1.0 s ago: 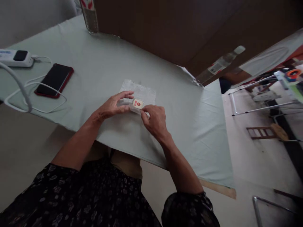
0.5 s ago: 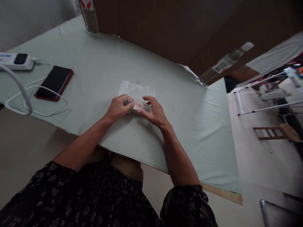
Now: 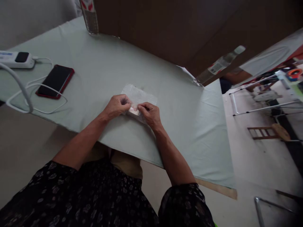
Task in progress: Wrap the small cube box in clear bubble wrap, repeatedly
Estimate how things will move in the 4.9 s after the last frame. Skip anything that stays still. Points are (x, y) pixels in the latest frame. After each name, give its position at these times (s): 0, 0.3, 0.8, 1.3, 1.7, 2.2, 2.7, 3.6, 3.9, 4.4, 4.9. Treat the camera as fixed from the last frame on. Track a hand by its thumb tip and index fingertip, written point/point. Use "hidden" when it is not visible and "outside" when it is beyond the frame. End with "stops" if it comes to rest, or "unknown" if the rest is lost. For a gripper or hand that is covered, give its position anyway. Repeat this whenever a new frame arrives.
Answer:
clear bubble wrap sheet: (139, 101) (139, 102) (136, 101) (136, 100) (143, 100) (146, 107) (145, 105) (138, 101) (138, 104) (139, 102) (138, 113)
left hand: (130, 105)/(130, 105) (130, 105)/(129, 106) (126, 101)/(121, 103) (123, 105)/(115, 105) (130, 105)/(127, 106) (133, 109)/(135, 112) (137, 114)/(137, 110) (139, 112)/(137, 104) (136, 114)/(138, 102) (137, 113)/(142, 108) (137, 114)/(136, 99)
right hand: (138, 106)/(136, 108) (142, 103)/(141, 104) (129, 113)/(129, 107) (126, 111)/(128, 108) (129, 111)/(128, 101) (154, 112)/(157, 107) (146, 112)/(156, 102) (141, 116)/(137, 98) (148, 106)/(151, 100) (136, 102)/(140, 103) (138, 111)/(134, 109)

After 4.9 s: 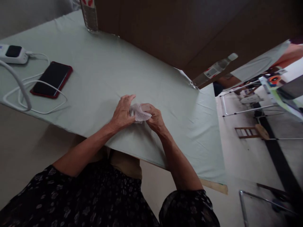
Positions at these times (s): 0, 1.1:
left hand: (138, 115)/(137, 101) (140, 116)/(135, 111)
right hand: (140, 112)/(135, 111) (141, 107)/(141, 114)

